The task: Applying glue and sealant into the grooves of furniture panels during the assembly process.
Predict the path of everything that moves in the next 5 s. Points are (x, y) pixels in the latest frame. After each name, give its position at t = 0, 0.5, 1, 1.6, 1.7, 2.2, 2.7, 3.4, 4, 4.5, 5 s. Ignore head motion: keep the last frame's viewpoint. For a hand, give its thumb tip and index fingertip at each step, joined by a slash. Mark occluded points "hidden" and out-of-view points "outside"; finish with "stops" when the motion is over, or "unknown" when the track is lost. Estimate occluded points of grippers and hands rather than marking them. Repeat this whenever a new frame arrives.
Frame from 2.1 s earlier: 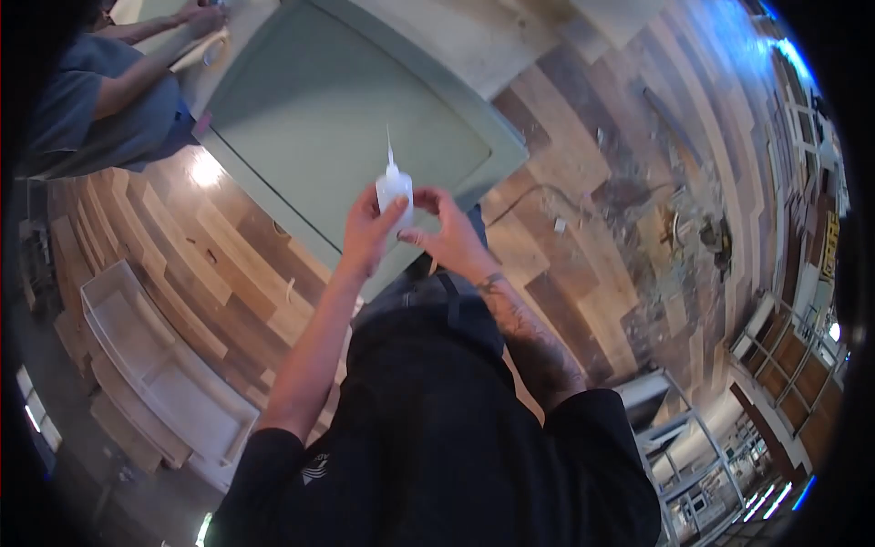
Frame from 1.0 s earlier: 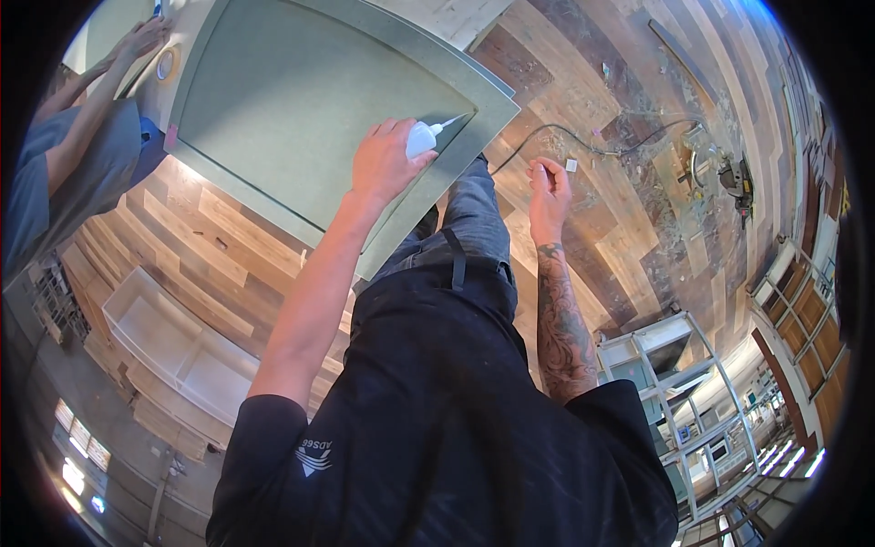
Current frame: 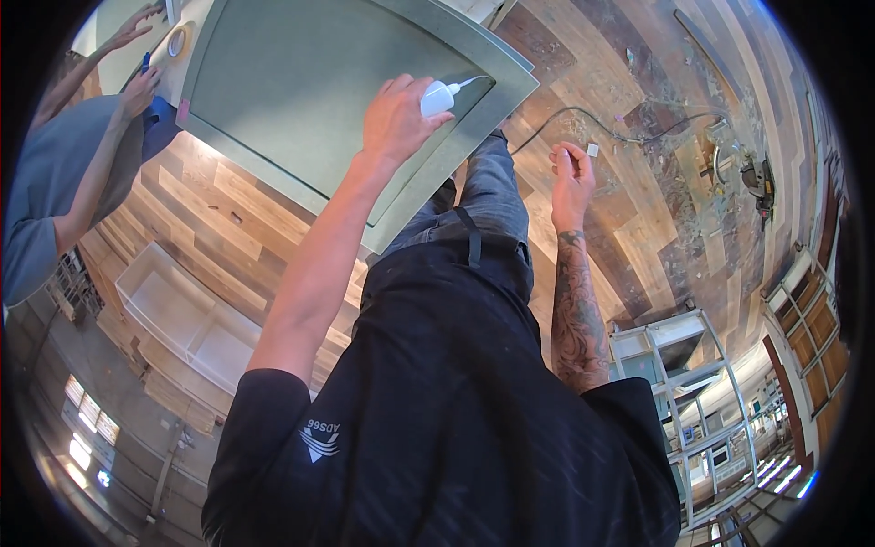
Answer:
white glue bottle with thin nozzle: (435, 98) (431, 96) (437, 102) (427, 92) (425, 91) (419, 85) (412, 76) (407, 64) (400, 61) (416, 70) (401, 62)

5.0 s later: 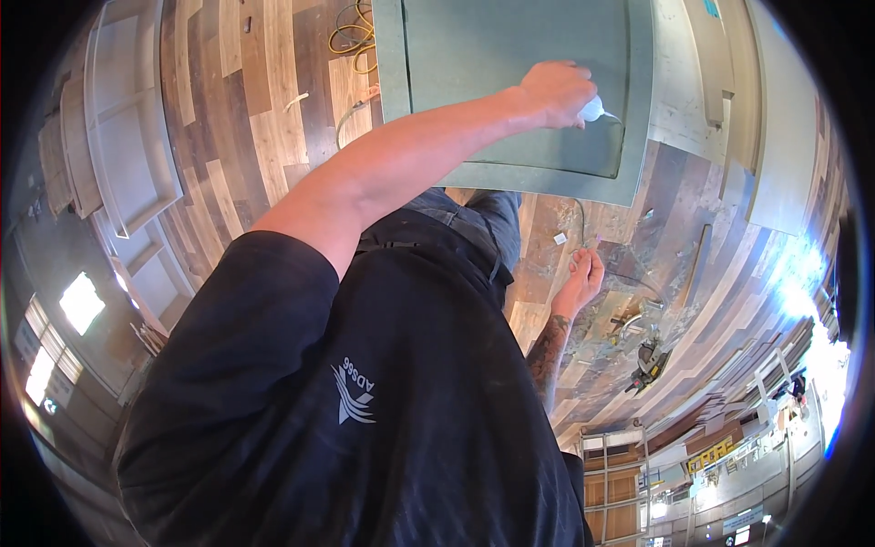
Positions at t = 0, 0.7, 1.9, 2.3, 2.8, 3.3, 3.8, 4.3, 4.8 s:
white glue bottle with thin nozzle: (589, 108) (589, 96) hidden (588, 67) (585, 60) (585, 52) (585, 43) (579, 29) (576, 27)
right hand: (587, 255)/(588, 249) (586, 253)/(586, 248) (584, 251)/(582, 246) (584, 249)/(583, 244) (584, 249)/(582, 244) (583, 249)/(581, 245) (614, 240)/(614, 236) (672, 104)/(671, 100) (655, 57)/(657, 49)

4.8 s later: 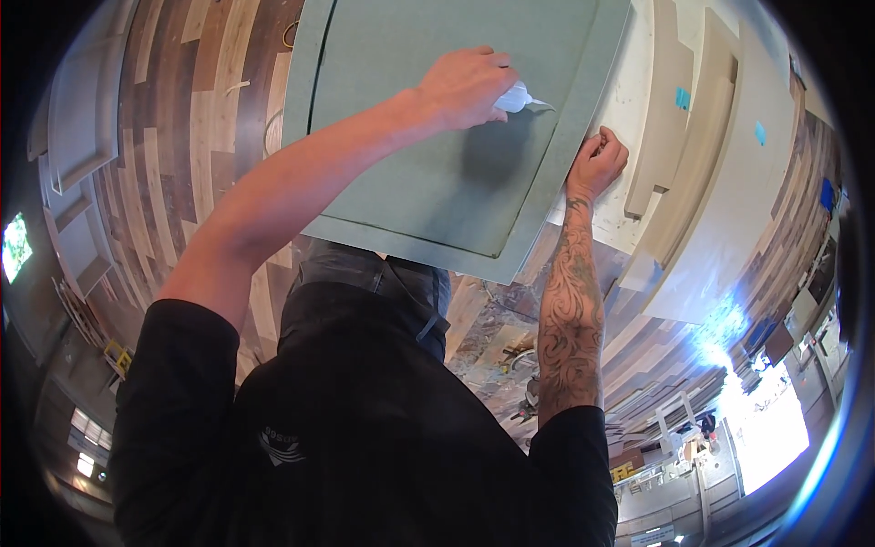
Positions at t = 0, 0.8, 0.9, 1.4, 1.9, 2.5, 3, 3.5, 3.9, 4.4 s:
white glue bottle with thin nozzle: (511, 97) (511, 107) (513, 108) (518, 99) (523, 91) (524, 80) (526, 72) (530, 63) (531, 56) (531, 45)

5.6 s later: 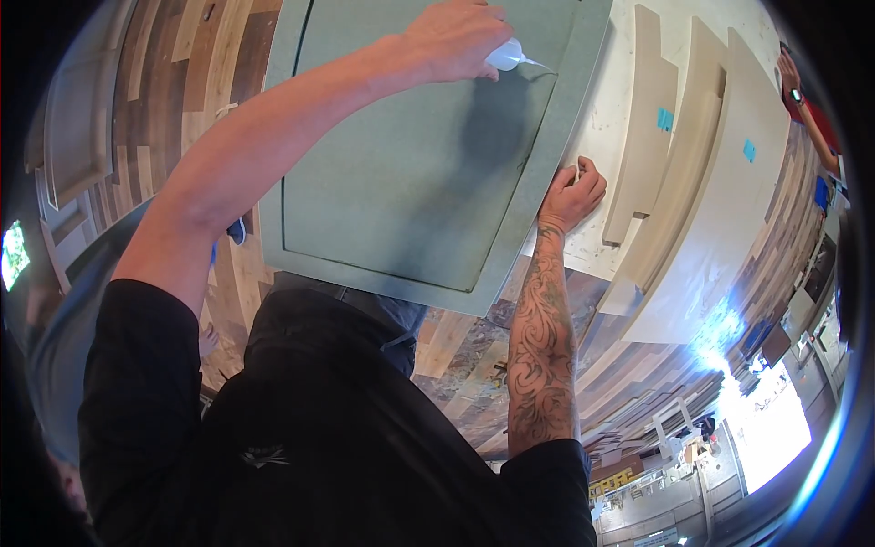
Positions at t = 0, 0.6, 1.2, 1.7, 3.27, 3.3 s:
white glue bottle with thin nozzle: (505, 53) (507, 48) (511, 39) (511, 31) (521, 9) (521, 8)
left hand: (489, 73)/(497, 45) (491, 65)/(500, 38) (496, 57)/(504, 29) (494, 48)/(501, 19) (505, 26)/outside (505, 25)/outside

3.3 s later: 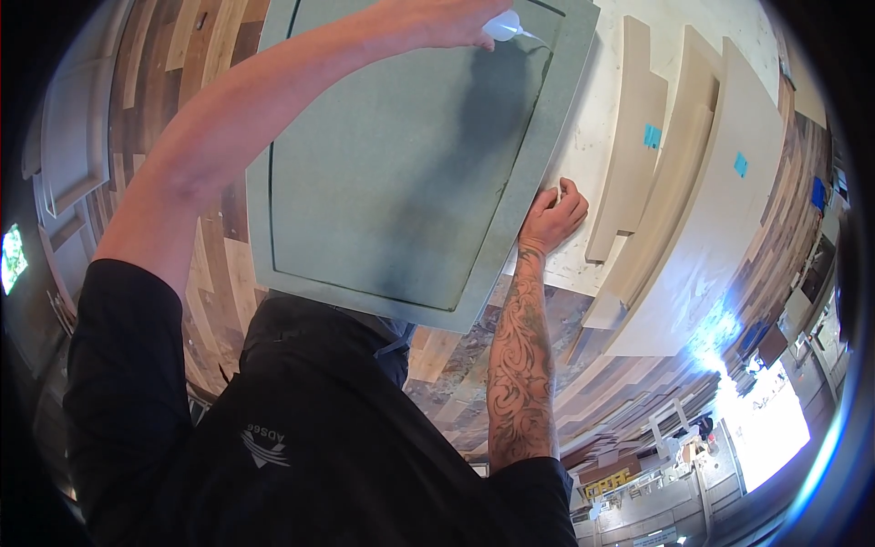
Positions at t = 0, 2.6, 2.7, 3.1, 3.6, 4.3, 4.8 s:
white glue bottle with thin nozzle: (502, 25) outside outside outside outside outside outside
left hand: (484, 44)/(492, 15) (500, 17)/outside (500, 18)/outside (494, 20)/outside (481, 18)/outside (461, 13)/outside (450, 13)/outside

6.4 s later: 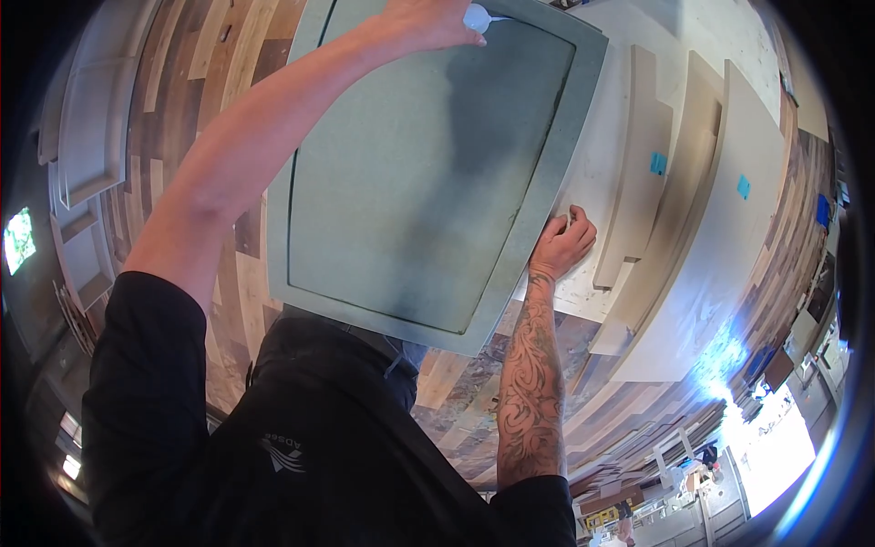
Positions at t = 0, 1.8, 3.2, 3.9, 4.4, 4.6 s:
white glue bottle with thin nozzle: (476, 18) (457, 14) (457, 12) (446, 9) (435, 8) (429, 7)
left hand: (478, 40)/(457, 13) (463, 34)/(424, 14) (460, 30)/(427, 13) (450, 28)/(417, 9) (441, 27)/(407, 7) (440, 25)/(404, 6)

